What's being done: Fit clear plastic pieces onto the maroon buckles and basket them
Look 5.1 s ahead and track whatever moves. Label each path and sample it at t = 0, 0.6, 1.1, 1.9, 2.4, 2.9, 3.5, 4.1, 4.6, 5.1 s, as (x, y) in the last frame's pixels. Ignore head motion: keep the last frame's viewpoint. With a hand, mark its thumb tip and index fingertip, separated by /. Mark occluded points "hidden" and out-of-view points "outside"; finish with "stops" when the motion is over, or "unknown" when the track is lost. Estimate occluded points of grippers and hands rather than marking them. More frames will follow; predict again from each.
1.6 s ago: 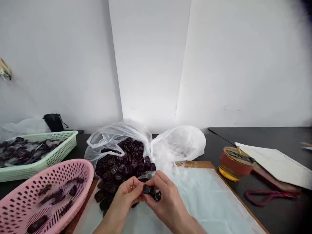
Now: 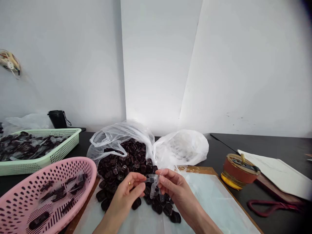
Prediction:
clear plastic strip: (154, 184) (147, 185) (148, 188) (147, 186) (147, 188) (146, 190) (147, 188) (148, 187) stops
maroon buckle: hidden (136, 204) (137, 199) (141, 187) (140, 188) (141, 189) (142, 189) (144, 186) stops
left hand: (147, 182)/(146, 181) (144, 182)/(141, 182) (143, 203)/(142, 200) (141, 180)/(140, 183) (141, 180)/(137, 184) (145, 183)/(142, 188) (146, 181)/(142, 190) (146, 181)/(145, 184) (146, 184)/(147, 183) (148, 189)/(148, 178)
right hand: (160, 176)/(156, 174) (152, 192)/(156, 189) (152, 192)/(151, 193) (152, 189)/(152, 192) (152, 191)/(150, 193) (152, 192)/(150, 198) (151, 192)/(150, 197) (153, 190)/(152, 195) stops

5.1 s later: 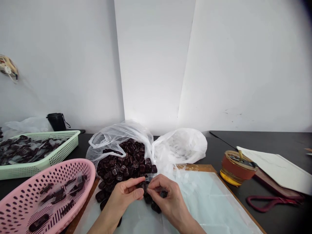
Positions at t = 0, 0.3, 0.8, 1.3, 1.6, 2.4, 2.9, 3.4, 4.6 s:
clear plastic strip: (146, 185) (146, 184) (146, 184) (147, 184) (147, 184) hidden hidden (143, 207) (139, 209)
maroon buckle: (143, 187) (143, 186) (143, 186) (144, 184) (145, 185) (142, 193) (147, 193) (144, 190) (148, 192)
left hand: (146, 188)/(145, 178) (146, 189)/(147, 178) (146, 188)/(148, 178) (145, 184)/(147, 177) (145, 187)/(148, 180) (148, 200)/(151, 189) (146, 189)/(147, 185) (145, 189)/(149, 187) (148, 190)/(153, 189)
right hand: (150, 189)/(150, 194) (150, 189)/(150, 195) (148, 189)/(149, 194) (149, 185)/(149, 190) (149, 188)/(149, 195) (149, 194)/(141, 196) (145, 205)/(143, 198) (150, 198)/(143, 202) (154, 190)/(153, 194)

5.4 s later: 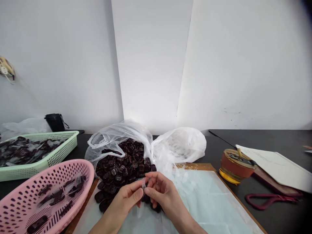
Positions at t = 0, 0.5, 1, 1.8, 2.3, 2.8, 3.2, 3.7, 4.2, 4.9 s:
clear plastic strip: (142, 201) (145, 195) (148, 198) (148, 196) (149, 193) (147, 194) (141, 188) (134, 175) hidden hidden
maroon buckle: (143, 188) (141, 187) (145, 192) (146, 190) (147, 191) (148, 194) (149, 192) hidden hidden hidden
maroon buckle: hidden hidden hidden hidden hidden hidden hidden hidden (154, 209) (147, 210)
left hand: (146, 187)/(151, 180) (141, 183)/(144, 182) (145, 191)/(148, 187) (147, 196)/(148, 186) (147, 189)/(149, 185) (144, 186)/(141, 186) (137, 180)/(134, 182) (129, 173)/(126, 179) (124, 171)/(125, 172) (153, 217)/(157, 213)
right hand: (144, 187)/(146, 178) (148, 183)/(147, 189) (147, 190)/(151, 184) (146, 189)/(152, 185) (147, 188)/(152, 187) (144, 197)/(146, 194) (150, 197)/(149, 193) (151, 183)/(152, 180) (169, 191)/(156, 194) (154, 176)/(154, 177)

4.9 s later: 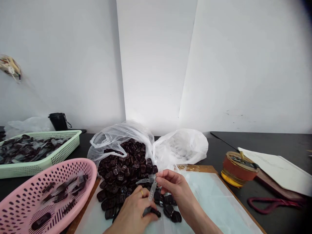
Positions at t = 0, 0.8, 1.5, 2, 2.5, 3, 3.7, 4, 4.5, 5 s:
clear plastic strip: (153, 189) (153, 183) (156, 187) (157, 190) (151, 184) (149, 184) (149, 184) (149, 185) (148, 190) (148, 191)
maroon buckle: (149, 211) (145, 194) (142, 196) (144, 187) (144, 184) (144, 184) (145, 184) (146, 185) (147, 187) (147, 188)
left hand: (155, 218)/(159, 214) (153, 193)/(152, 191) (147, 188)/(151, 182) (144, 180)/(152, 184) (146, 184)/(150, 187) (145, 183)/(148, 179) (144, 181)/(148, 179) (145, 183)/(148, 179) (149, 189)/(150, 183) (148, 188)/(149, 186)
right hand: (156, 177)/(156, 178) (158, 175)/(158, 177) (159, 178)/(165, 183) (154, 177)/(159, 182) (151, 182)/(152, 184) (153, 184)/(153, 188) (154, 183)/(154, 187) (153, 186)/(152, 189) (151, 189)/(152, 189) (148, 193)/(153, 191)

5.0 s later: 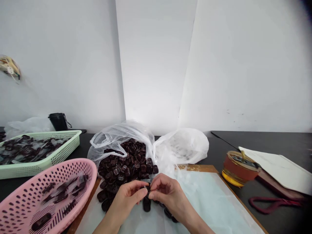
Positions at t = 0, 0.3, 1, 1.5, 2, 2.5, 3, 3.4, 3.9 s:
clear plastic strip: (149, 191) (149, 193) (148, 199) (148, 202) (150, 198) (152, 197) (152, 195) (152, 194) (151, 187)
left hand: (148, 188)/(149, 186) (150, 194)/(152, 188) (150, 189)/(153, 183) (150, 187)/(157, 184) (147, 186)/(152, 179) (150, 191)/(152, 184) (150, 195)/(153, 186) (151, 197)/(153, 186) (150, 195)/(149, 186)
right hand: (148, 193)/(153, 192) (148, 200)/(147, 189) (148, 191)/(149, 196) (152, 183)/(153, 189) (150, 186)/(152, 186) (150, 191)/(154, 182) (150, 192)/(155, 182) (151, 190)/(156, 182) (151, 189)/(156, 182)

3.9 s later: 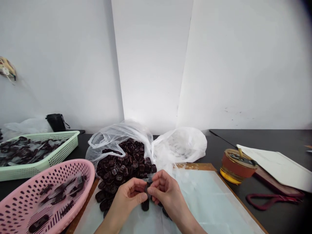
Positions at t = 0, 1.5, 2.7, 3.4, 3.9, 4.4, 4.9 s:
clear plastic strip: (149, 187) (140, 186) hidden hidden hidden hidden hidden
maroon buckle: (147, 188) (148, 192) (122, 171) hidden hidden hidden hidden
clear plastic strip: hidden (145, 180) (142, 183) (149, 176) (148, 174) (150, 187) (152, 187)
left hand: (148, 194)/(147, 185) (136, 177)/(132, 181) (118, 166)/(118, 169) (107, 178)/(118, 172) (78, 164)/(82, 160) (141, 181)/(150, 183) (147, 195)/(152, 187)
right hand: (148, 188)/(154, 181) (148, 194)/(144, 189) (152, 182)/(147, 183) (153, 177)/(153, 181) (155, 180)/(149, 178) (150, 187)/(146, 184) (156, 174)/(152, 178)

